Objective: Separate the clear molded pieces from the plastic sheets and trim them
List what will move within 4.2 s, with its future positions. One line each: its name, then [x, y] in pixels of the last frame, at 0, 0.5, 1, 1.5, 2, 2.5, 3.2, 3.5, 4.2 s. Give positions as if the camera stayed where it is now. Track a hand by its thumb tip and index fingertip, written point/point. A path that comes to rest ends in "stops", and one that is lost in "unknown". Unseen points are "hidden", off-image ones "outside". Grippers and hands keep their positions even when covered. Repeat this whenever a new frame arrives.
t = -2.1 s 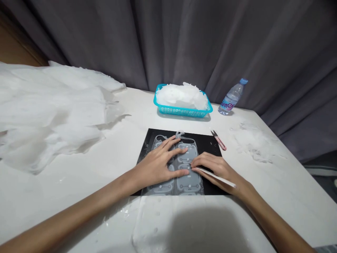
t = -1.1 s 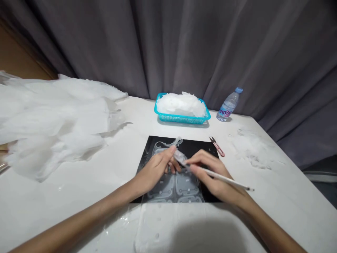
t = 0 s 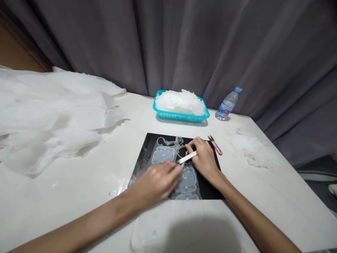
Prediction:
white flat trimming tool: [187, 157] [191, 163] [190, 154] [195, 167] [197, 95] [191, 163] [183, 179] [190, 178] [190, 187]
clear molded plastic sheet: [182, 186] [174, 186] [175, 187] [173, 192] [170, 184] [171, 187] [173, 191] [172, 189] [171, 188]
clear molded plastic piece: [178, 171] [172, 163] [176, 171] [172, 170] [182, 96] hidden hidden hidden hidden
left hand: [177, 171]/[178, 177] [179, 160]/[177, 155] [182, 165]/[180, 167] [180, 163]/[176, 153] [160, 173]/[164, 157] [162, 180]/[164, 156] [164, 180]/[164, 155] [164, 180]/[165, 154] [165, 171]/[157, 150]
right hand: [187, 145]/[188, 151] [186, 158]/[181, 158] [192, 148]/[188, 149] [180, 160]/[179, 163] [189, 90]/[190, 97] [168, 157]/[170, 159] [166, 173]/[162, 175] [170, 173]/[168, 175] [166, 168]/[160, 163]

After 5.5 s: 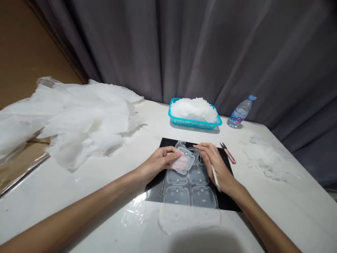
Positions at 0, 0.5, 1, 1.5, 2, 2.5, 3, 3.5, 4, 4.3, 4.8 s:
white flat trimming tool: [215, 176] [212, 169] [210, 166] [192, 159] [188, 149] [202, 158] [207, 152] [211, 152] [203, 156] [205, 155] [237, 185]
clear molded plastic sheet: [190, 188] [191, 188] [190, 187] [189, 189] [190, 186] [191, 183] [191, 183] [191, 183] [191, 183] [191, 183] [191, 180]
clear molded plastic piece: [182, 160] [182, 158] [183, 161] [182, 175] [184, 170] [183, 166] [184, 164] [185, 163] [184, 163] [178, 151] [177, 150]
left hand: [184, 152]/[182, 158] [187, 155]/[186, 155] [189, 160]/[188, 164] [184, 163]/[183, 173] [183, 168]/[183, 175] [184, 162]/[185, 163] [184, 161]/[184, 161] [184, 165]/[184, 164] [186, 160]/[185, 158] [179, 145]/[177, 141] [197, 185]/[200, 169]
right hand: [202, 154]/[192, 149] [193, 163]/[189, 152] [198, 164]/[190, 154] [183, 159]/[183, 162] [189, 144]/[189, 148] [190, 159]/[190, 164] [191, 155]/[193, 159] [194, 155]/[193, 157] [189, 154]/[190, 158] [197, 146]/[194, 142] [210, 180]/[209, 183]

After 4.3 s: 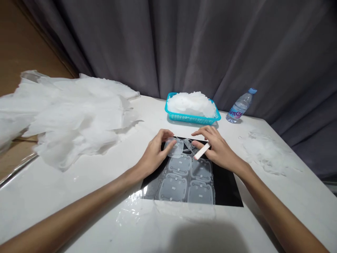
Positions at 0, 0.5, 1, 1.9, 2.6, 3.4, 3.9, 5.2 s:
white flat trimming tool: [202, 151] [236, 182] [229, 186] [223, 192] [240, 174] [216, 165] [219, 163] [235, 199]
clear molded plastic piece: [202, 169] [202, 169] [202, 169] [202, 169] [199, 162] [192, 173] [198, 175] [201, 171]
left hand: [176, 142]/[173, 137] [194, 183]/[198, 165] [199, 185]/[199, 168] [200, 186]/[198, 166] [191, 161]/[189, 160] [195, 165]/[189, 170] [195, 170]/[191, 173] [199, 181]/[196, 171]
right hand: [195, 143]/[192, 139] [208, 177]/[207, 180] [206, 180]/[204, 182] [204, 184]/[198, 179] [209, 167]/[202, 166] [195, 160]/[197, 166] [208, 151]/[205, 148] [208, 174]/[208, 166]

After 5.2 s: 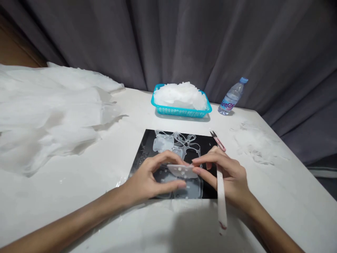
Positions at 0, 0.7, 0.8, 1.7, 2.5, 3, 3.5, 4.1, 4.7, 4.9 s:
white flat trimming tool: [221, 197] [211, 191] [205, 191] [200, 190] [203, 190] [202, 191] [208, 190] [189, 72] [200, 168] [200, 172]
clear molded plastic piece: [182, 171] [178, 173] [179, 172] [176, 170] [180, 172] [181, 170] [185, 173] [182, 82] hidden hidden
left hand: [185, 180]/[182, 169] [181, 172]/[181, 172] [181, 172]/[180, 171] [179, 170]/[176, 166] [181, 172]/[179, 172] [180, 172]/[183, 172] [179, 172]/[179, 175] [169, 175]/[168, 153] [172, 179]/[173, 157] [177, 179]/[173, 158]
right hand: [195, 172]/[193, 163] [191, 177]/[191, 174] [189, 179]/[190, 175] [187, 175]/[188, 176] [189, 173]/[186, 174] [188, 173]/[187, 173] [191, 170]/[189, 171] [188, 66]/[189, 78] [175, 165]/[176, 168] [177, 170]/[175, 171]

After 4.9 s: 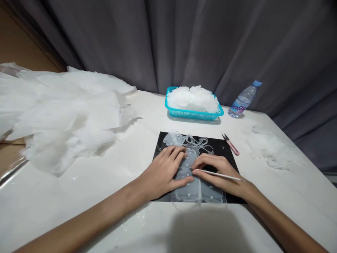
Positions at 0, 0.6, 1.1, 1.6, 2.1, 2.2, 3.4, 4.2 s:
white flat trimming tool: [219, 174] [218, 184] [217, 181] [209, 185] [238, 135] [240, 145] [213, 163] [231, 179]
clear molded plastic piece: [188, 159] [188, 159] [188, 159] [186, 156] [214, 131] [208, 136] [197, 170] [196, 163]
left hand: [194, 180]/[188, 159] [195, 183]/[186, 157] [194, 182]/[186, 156] [188, 165]/[172, 164] [187, 170]/[174, 175] [186, 164]/[173, 168] [194, 174]/[193, 178] [189, 154]/[187, 156]
right hand: [195, 171]/[193, 173] [196, 175]/[191, 179] [196, 176]/[191, 178] [191, 170]/[184, 162] [220, 126]/[216, 130] [221, 129]/[216, 132] [196, 162]/[196, 166] [204, 165]/[205, 165]

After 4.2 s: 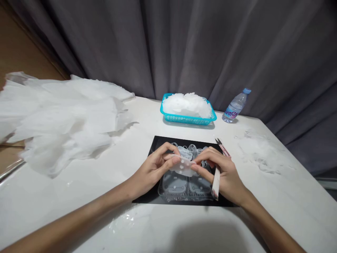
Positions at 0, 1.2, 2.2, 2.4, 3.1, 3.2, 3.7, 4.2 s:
white flat trimming tool: [216, 182] [203, 185] [201, 188] [200, 191] [200, 188] [200, 186] stops
left hand: [178, 158]/[177, 160] [183, 169]/[183, 167] [181, 168]/[183, 165] [181, 169]/[185, 167] [181, 170]/[184, 167] [180, 168]/[184, 165] [180, 169]/[185, 164] [178, 167]/[181, 164]

